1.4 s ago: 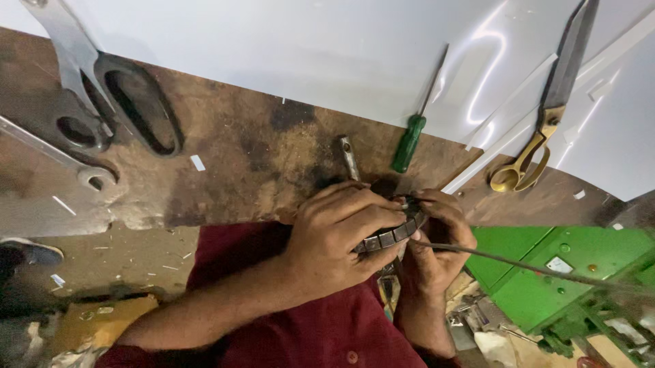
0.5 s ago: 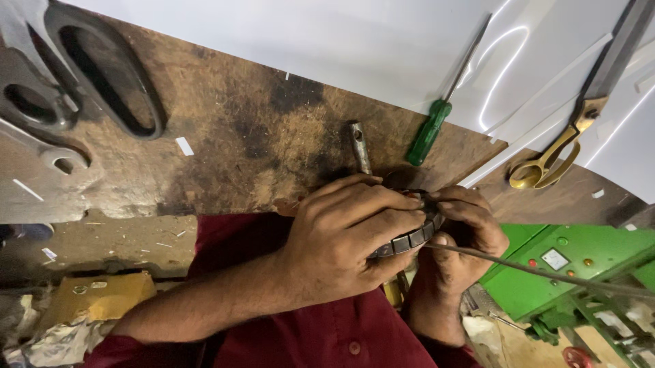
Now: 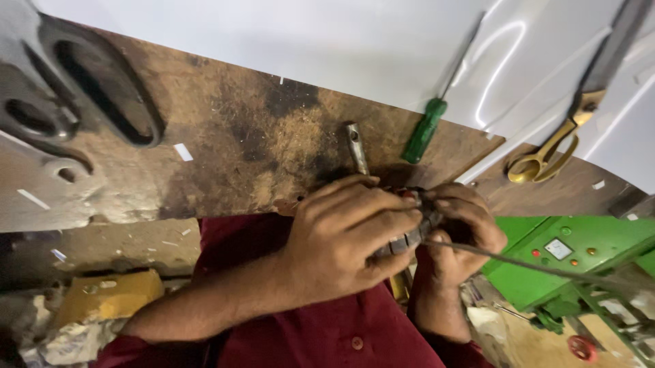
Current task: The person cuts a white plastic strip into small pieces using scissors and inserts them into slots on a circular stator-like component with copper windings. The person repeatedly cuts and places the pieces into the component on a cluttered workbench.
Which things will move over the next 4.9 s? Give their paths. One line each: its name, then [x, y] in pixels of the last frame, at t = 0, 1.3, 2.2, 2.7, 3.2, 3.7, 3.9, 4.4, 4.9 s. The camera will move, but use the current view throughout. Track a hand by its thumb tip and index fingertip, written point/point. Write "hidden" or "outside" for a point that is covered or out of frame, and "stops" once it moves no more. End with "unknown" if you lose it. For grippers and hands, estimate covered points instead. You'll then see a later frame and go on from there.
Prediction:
stator with copper windings and white inserts: [401, 223] [367, 183] stops
brass-handled scissors: [583, 105] [583, 105] [583, 105] [583, 105] [583, 105] [583, 105] [583, 105] [502, 170] [495, 205]
large white plastic sheet: [379, 46] [379, 46] outside outside outside hidden hidden outside hidden
left hand: [417, 243]/[410, 220] [400, 273]/[407, 260] [641, 137]/[617, 111] outside/[603, 143] outside/[609, 124] outside outside/[638, 155] outside/[610, 137] outside
right hand: [428, 233]/[440, 205] [480, 219]/[491, 206] [569, 254]/[653, 247] outside outside outside outside [519, 183]/[544, 168] [491, 230]/[480, 225]

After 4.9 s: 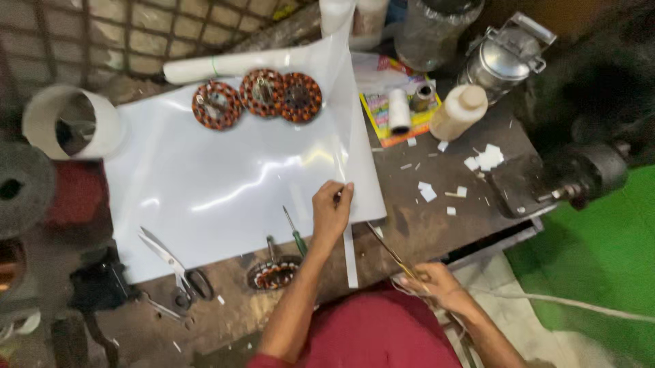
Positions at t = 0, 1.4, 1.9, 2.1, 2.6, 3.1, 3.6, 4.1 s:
brass-handled scissors: [403, 266] hidden [388, 297] [395, 302] [391, 267] [394, 264] [403, 263] [406, 266]
large white plastic sheet: [241, 169] [238, 171] [231, 172] [234, 174] [257, 176] [290, 169] [301, 160] [299, 163]
left hand: [352, 185]/[349, 193] [332, 194]/[332, 202] [326, 208]/[326, 214] [338, 213]/[339, 221] [349, 214]/[350, 220] [360, 203]/[362, 197] [454, 189]/[428, 187] [442, 173]/[425, 179]
right hand: [404, 280]/[410, 284] [332, 174]/[325, 172] [401, 317]/[399, 323] [409, 318]/[405, 328] [397, 292]/[402, 298] [397, 283]/[404, 292] [402, 271]/[406, 284] [405, 276]/[410, 289]

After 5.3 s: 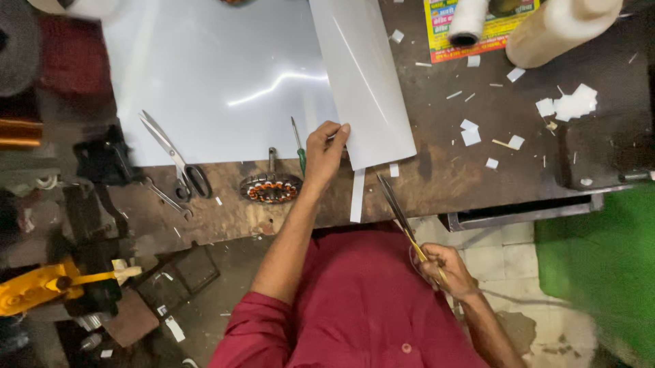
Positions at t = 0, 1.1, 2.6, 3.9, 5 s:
brass-handled scissors: [410, 237] [405, 205] [417, 211] [413, 215] [401, 206]
large white plastic sheet: [256, 72] [262, 80] [283, 87] [291, 122] [308, 132]
left hand: [347, 129]/[350, 138] [368, 120]/[373, 108] [389, 142]/[389, 133] [387, 151]/[388, 143] [390, 154]/[389, 147]
right hand: [419, 262]/[415, 264] [398, 224]/[404, 234] [410, 236]/[414, 243] [405, 239]/[408, 246] [406, 234]/[396, 234]

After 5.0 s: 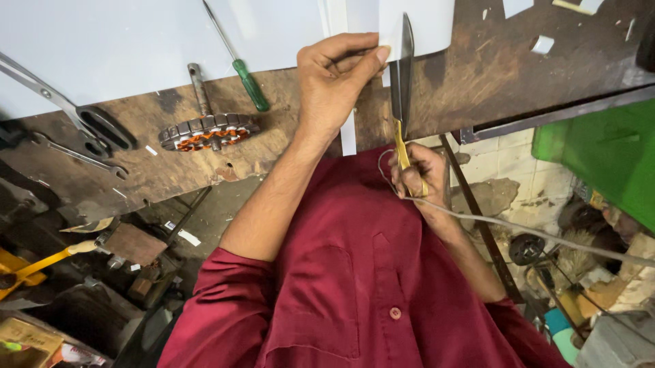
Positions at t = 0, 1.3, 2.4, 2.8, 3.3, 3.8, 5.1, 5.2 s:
brass-handled scissors: [399, 128] [396, 119] [393, 173] [394, 179] [398, 177] [408, 186] [427, 158] [424, 156]
large white plastic sheet: [235, 36] [216, 17] [150, 172] stops
long white plastic strip: [339, 26] [339, 26] [339, 26] [339, 26] [339, 26] [345, 49] outside outside
small white plastic piece: [392, 49] [387, 50] [357, 143] [349, 166] [351, 168] [374, 155] [394, 103] [391, 104]
left hand: [382, 52]/[379, 38] [382, 57]/[380, 42] [342, 181]/[347, 173] [345, 170]/[345, 160] [347, 172]/[347, 162] [369, 157]/[366, 145] [383, 107]/[380, 90] [383, 107]/[380, 90]
right hand: [408, 171]/[394, 163] [389, 161]/[392, 159] [419, 195]/[410, 199] [414, 202]/[410, 207] [415, 203]/[417, 210] [429, 217]/[420, 217] [453, 211]/[432, 191] [451, 212]/[430, 190]

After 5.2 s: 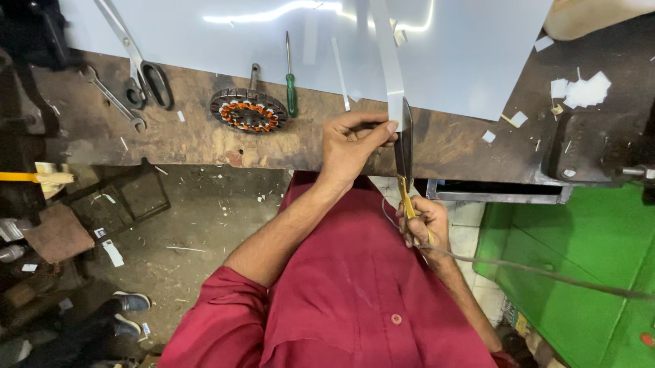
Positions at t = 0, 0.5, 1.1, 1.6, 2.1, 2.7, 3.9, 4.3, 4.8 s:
brass-handled scissors: [403, 182] [395, 181] [397, 174] [392, 174] [392, 169] [395, 166] [398, 169] [402, 159] [402, 161]
long white plastic strip: [389, 56] [379, 58] [385, 38] [368, 7] [380, 5] [383, 21] [389, 10] outside [406, 1]
small white plastic piece: [396, 124] [386, 125] [359, 132] [352, 130] stops
left hand: [389, 126]/[389, 116] [379, 127]/[379, 118] [361, 132]/[364, 113] [380, 125]/[381, 113] [387, 95]/[381, 85] [389, 117]/[383, 108] [393, 96]/[387, 75] [397, 107]/[393, 86] [392, 86]/[385, 62]
right hand: [415, 223]/[400, 216] [385, 218]/[391, 215] [386, 210]/[393, 213] [383, 211]/[391, 215] [379, 204]/[385, 206] [379, 199]/[386, 197] [384, 202]/[391, 203] [387, 194]/[393, 194] [386, 194]/[393, 197]

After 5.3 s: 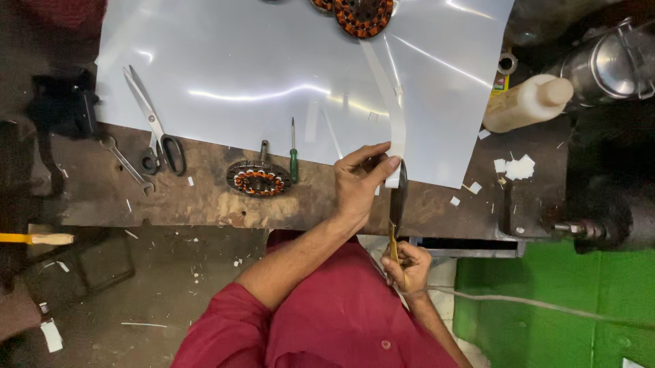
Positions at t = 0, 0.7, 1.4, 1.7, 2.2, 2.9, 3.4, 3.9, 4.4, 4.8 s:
brass-handled scissors: [394, 227] [393, 217] [401, 222] [409, 211] [408, 211] [413, 218] [413, 214] [412, 215] [426, 210] [423, 210]
long white plastic strip: [392, 102] [394, 95] [434, 64] [439, 71] [438, 66] [443, 82] [445, 90] [441, 93] [457, 112] [452, 114]
left hand: [396, 163]/[391, 146] [394, 171]/[390, 157] [413, 151]/[409, 128] [419, 162]/[417, 142] [416, 160]/[413, 141] [425, 155]/[421, 134] [420, 162]/[418, 141] [428, 138]/[426, 110] [438, 158]/[436, 135] [439, 147]/[438, 118]
right hand: [382, 256]/[386, 257] [378, 247]/[385, 248] [387, 246]/[392, 251] [398, 248]/[398, 236] [390, 231]/[398, 240] [399, 240]/[403, 228] [392, 227]/[398, 232] [393, 231]/[399, 236] [401, 227]/[411, 223] [403, 221]/[408, 228]

